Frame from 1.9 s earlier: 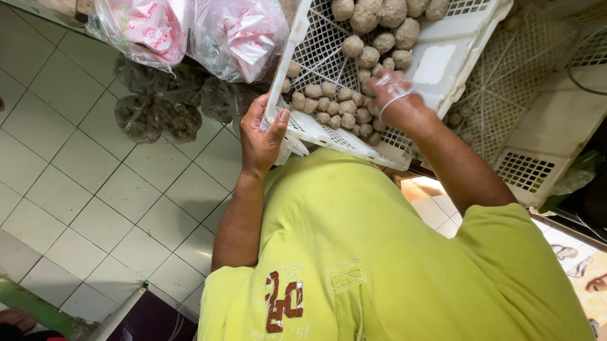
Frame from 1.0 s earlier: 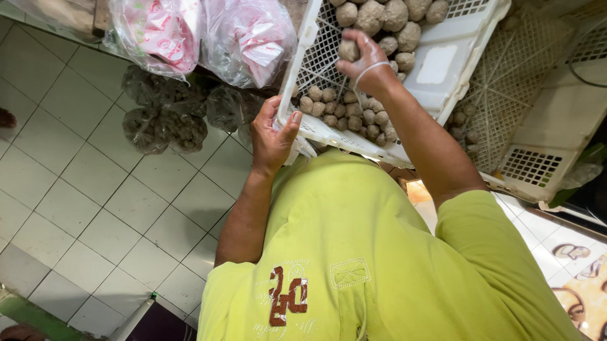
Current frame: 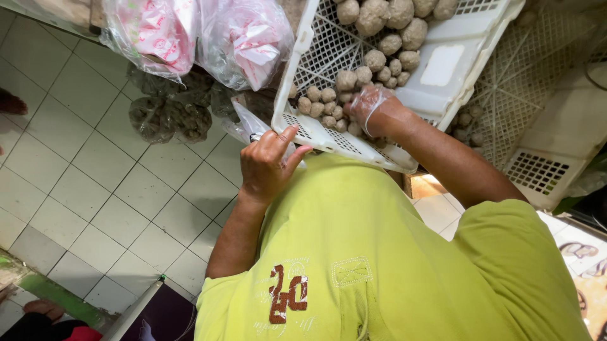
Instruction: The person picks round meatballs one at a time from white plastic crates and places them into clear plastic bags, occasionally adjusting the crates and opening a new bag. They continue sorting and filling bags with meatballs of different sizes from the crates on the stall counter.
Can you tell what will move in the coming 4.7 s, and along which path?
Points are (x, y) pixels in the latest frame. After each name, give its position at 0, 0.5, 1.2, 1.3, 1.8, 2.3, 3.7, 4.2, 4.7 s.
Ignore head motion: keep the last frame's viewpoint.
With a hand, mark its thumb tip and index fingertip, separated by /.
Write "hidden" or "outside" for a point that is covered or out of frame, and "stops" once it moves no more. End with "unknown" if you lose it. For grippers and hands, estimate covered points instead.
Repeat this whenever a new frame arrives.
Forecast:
white plastic crate of large and small meatballs: (389, 62) (390, 58) (387, 59) (390, 59) (400, 43) (392, 43) (388, 60) (388, 59) (389, 55)
crumpled empty clear plastic bag: (249, 125) (224, 127) (237, 125) (238, 129) (235, 139) (234, 130) (236, 125) stops
round grey meatball: (346, 81) (340, 26) hidden hidden hidden hidden hidden hidden hidden
round grey meatball: hidden hidden (363, 77) (363, 77) (364, 30) outside hidden hidden hidden
round grey meatball: hidden hidden hidden hidden hidden hidden (410, 61) (426, 32) outside
right hand: (363, 116)/(351, 112) (337, 50)/(344, 28) (383, 93)/(376, 84) (367, 104)/(356, 89) (352, 95)/(337, 85) outside (360, 107)/(352, 95) (402, 71)/(399, 62) (431, 21)/outside

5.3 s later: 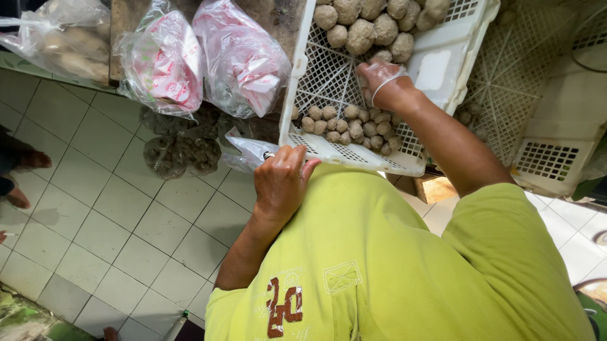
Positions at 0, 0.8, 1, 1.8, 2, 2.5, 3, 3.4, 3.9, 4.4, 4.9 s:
round grey meatball: hidden hidden hidden hidden hidden (387, 71) (381, 59) stops
right hand: (361, 89)/(361, 75) (396, 71)/(388, 60) (376, 79)/(374, 63) (377, 128)/(369, 118) (374, 132)/(372, 128) (376, 89)/(381, 65) (390, 104)/(388, 93) (364, 139)/(372, 108) (373, 121)/(371, 109) (359, 147)/(373, 133) (359, 130)/(354, 128)

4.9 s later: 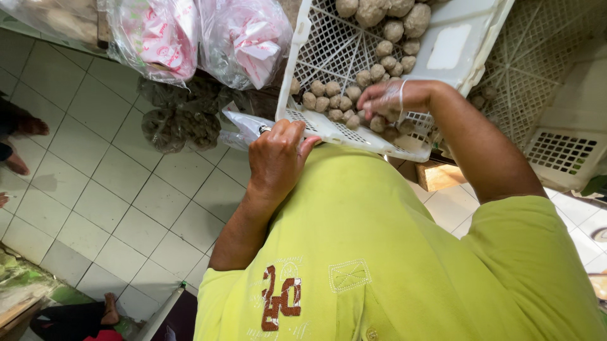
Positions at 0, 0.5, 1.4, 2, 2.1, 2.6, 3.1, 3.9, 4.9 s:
white plastic crate of large and small meatballs: (385, 50) (387, 49) (387, 44) (393, 42) (393, 41) (406, 39) (389, 39) (401, 40) (401, 40)
crumpled empty clear plastic bag: (243, 129) (242, 131) (241, 130) (250, 128) (258, 132) (332, 149) (342, 162) (444, 266) (422, 195)
left hand: (319, 142)/(303, 126) (318, 143)/(302, 129) (318, 141)/(301, 130) (315, 142)/(300, 126) (311, 143)/(299, 127) (338, 129)/(333, 110) (333, 107)/(322, 99) outside (418, 177)/(422, 176)
right hand: (365, 109)/(360, 108) (361, 114)/(359, 77) (330, 100)/(334, 93) (362, 119)/(362, 93) (438, 124)/(444, 103) (448, 132)/(450, 98) (444, 125)/(436, 115) (503, 124)/(518, 115) (498, 117)/(527, 109)

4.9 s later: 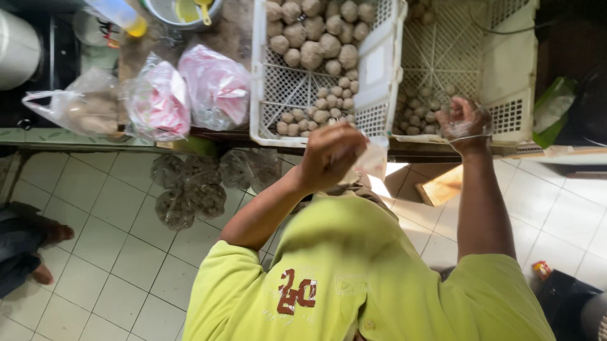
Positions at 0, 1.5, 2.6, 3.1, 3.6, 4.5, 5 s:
crumpled empty clear plastic bag: (368, 159) (469, 118) (469, 117) (469, 123) (471, 108) (292, 120) (286, 122)
left hand: (360, 147)/(360, 143) (475, 287)/(493, 291) (475, 283)/(487, 285) (510, 282)/(516, 274) (419, 256)/(450, 255) (271, 126)/(268, 107) (268, 129)/(265, 111)
right hand: (433, 109)/(451, 96) (479, 116)/(490, 107) (480, 120)/(492, 110) (483, 124)/(499, 111) (476, 120)/(513, 95) (356, 115)/(357, 93) (330, 137)/(320, 111)

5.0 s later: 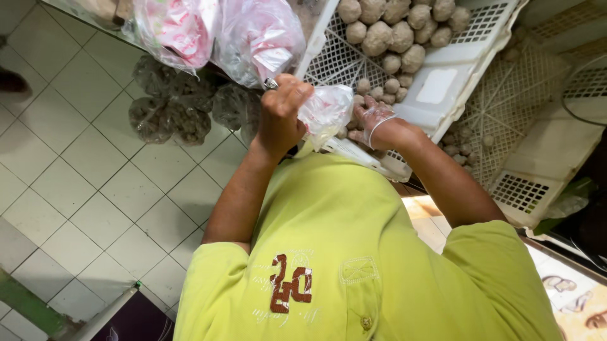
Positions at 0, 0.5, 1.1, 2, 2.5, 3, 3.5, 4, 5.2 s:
white plastic crate of large and small meatballs: (398, 66) (398, 66) (398, 66) (398, 66) (385, 76) (376, 74) (389, 59) (388, 47) (369, 56)
crumpled empty clear plastic bag: (324, 112) (382, 148) (508, 123) (306, 167) (323, 150) hidden hidden hidden hidden
left hand: (301, 108)/(308, 89) (371, 132)/(382, 111) (310, 161)/(311, 154) (297, 175)/(283, 157) (310, 125)/(304, 113) (312, 103)/(329, 97) (302, 119)/(299, 126) (225, 205)/(232, 210) outside
right hand: (353, 133)/(356, 100) (379, 131)/(387, 115) (523, 114)/(547, 104) (355, 174)/(350, 158) (397, 142)/(400, 132) (389, 139)/(392, 128) (390, 136)/(393, 125) (402, 124)/(404, 118) (439, 148)/(446, 139)

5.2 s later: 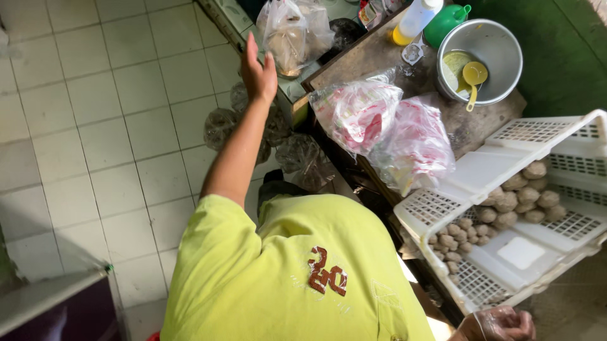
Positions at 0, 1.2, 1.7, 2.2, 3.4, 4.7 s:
clear handled bag of large meatballs: (292, 36) (297, 28) (299, 35) hidden (86, 150) (178, 93)
left hand: (271, 42)/(246, 15) (286, 28)/(292, 14) outside unknown
right hand: (508, 313)/(520, 311) (366, 271)/(384, 273) (343, 276)/(358, 280) (310, 274)/(321, 275) (271, 263)/(279, 263) (176, 97)/(178, 101)

